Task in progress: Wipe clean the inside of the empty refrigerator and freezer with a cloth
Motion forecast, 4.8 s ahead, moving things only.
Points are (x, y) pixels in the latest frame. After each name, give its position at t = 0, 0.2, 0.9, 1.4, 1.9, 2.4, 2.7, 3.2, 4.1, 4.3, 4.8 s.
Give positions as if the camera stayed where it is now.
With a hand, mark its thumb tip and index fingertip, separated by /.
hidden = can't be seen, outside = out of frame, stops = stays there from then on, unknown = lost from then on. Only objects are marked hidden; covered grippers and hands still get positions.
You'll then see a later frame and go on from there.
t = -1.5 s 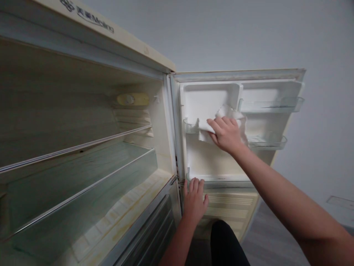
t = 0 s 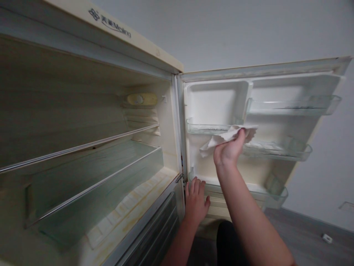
white cleaning cloth: hidden (223, 138) (208, 151) (244, 98) (187, 105) (190, 113) (196, 111) (232, 105) (233, 108) (222, 101) (180, 97)
left hand: (206, 197)/(205, 183) (208, 198)/(205, 183) (208, 197)/(204, 182) (215, 194)/(209, 182) (214, 196)/(210, 185) (215, 195)/(211, 183) (216, 195)/(212, 183) (215, 195)/(212, 183) (214, 195)/(211, 183) stops

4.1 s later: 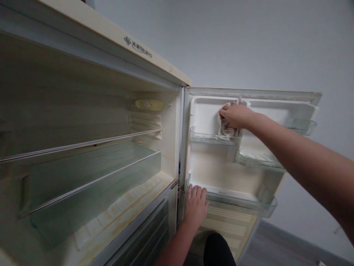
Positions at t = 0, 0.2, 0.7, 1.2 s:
white cleaning cloth: (230, 121) (221, 114) (185, 108) (233, 107)
right hand: (225, 124)/(220, 119) (216, 117)/(213, 110) (181, 119)/(180, 115) (231, 105)/(227, 103)

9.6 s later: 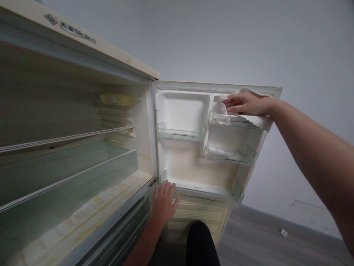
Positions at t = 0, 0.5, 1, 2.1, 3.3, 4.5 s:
white cleaning cloth: (243, 112) hidden hidden (244, 116) (232, 110) (237, 120)
left hand: (177, 196)/(175, 184) (177, 196)/(175, 184) (177, 195)/(175, 184) (175, 195)/(174, 184) (173, 195)/(173, 184) (183, 189)/(181, 180)

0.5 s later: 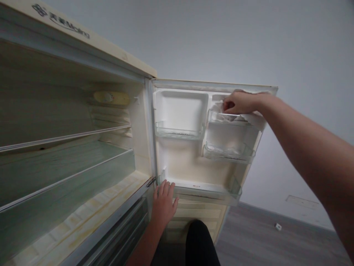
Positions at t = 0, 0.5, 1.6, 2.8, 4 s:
white cleaning cloth: hidden hidden (242, 115) (230, 110) (235, 120)
left hand: (176, 196)/(174, 185) (176, 196)/(174, 184) (174, 195)/(173, 185) (172, 195)/(172, 185) (183, 190)/(180, 180)

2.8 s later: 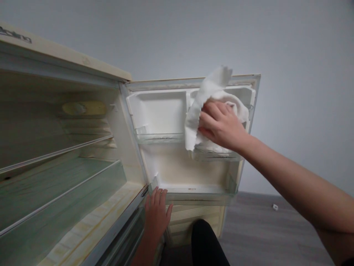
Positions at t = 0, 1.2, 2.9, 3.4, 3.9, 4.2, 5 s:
white cleaning cloth: (213, 107) (222, 116) hidden (193, 155) (205, 145) (223, 142) (203, 149)
left hand: (169, 203)/(167, 192) (179, 194)/(175, 185) (170, 201)/(167, 192) (170, 202)/(167, 191) (170, 201)/(168, 192) (170, 201)/(167, 192) (187, 184)/(184, 187)
right hand: (201, 130)/(196, 121) (224, 117)/(221, 111) unknown

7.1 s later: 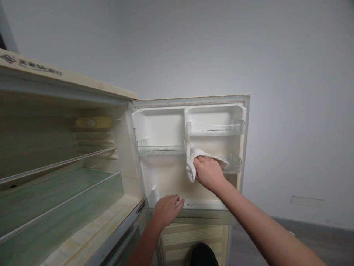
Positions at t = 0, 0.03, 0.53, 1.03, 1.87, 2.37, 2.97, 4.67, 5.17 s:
white cleaning cloth: (198, 161) (198, 160) (198, 168) (193, 163) hidden hidden (220, 177) (174, 229) outside
left hand: (183, 199)/(179, 204) (183, 199)/(179, 205) (183, 200)/(180, 203) (180, 200)/(179, 204) (181, 200)/(179, 204) (181, 199)/(178, 206) (181, 200)/(179, 205) (178, 256)/(171, 226) (155, 230)/(151, 240)
right hand: (193, 166)/(193, 165) (193, 166)/(193, 165) (190, 198)/(188, 173) (193, 173)/(185, 164) unknown

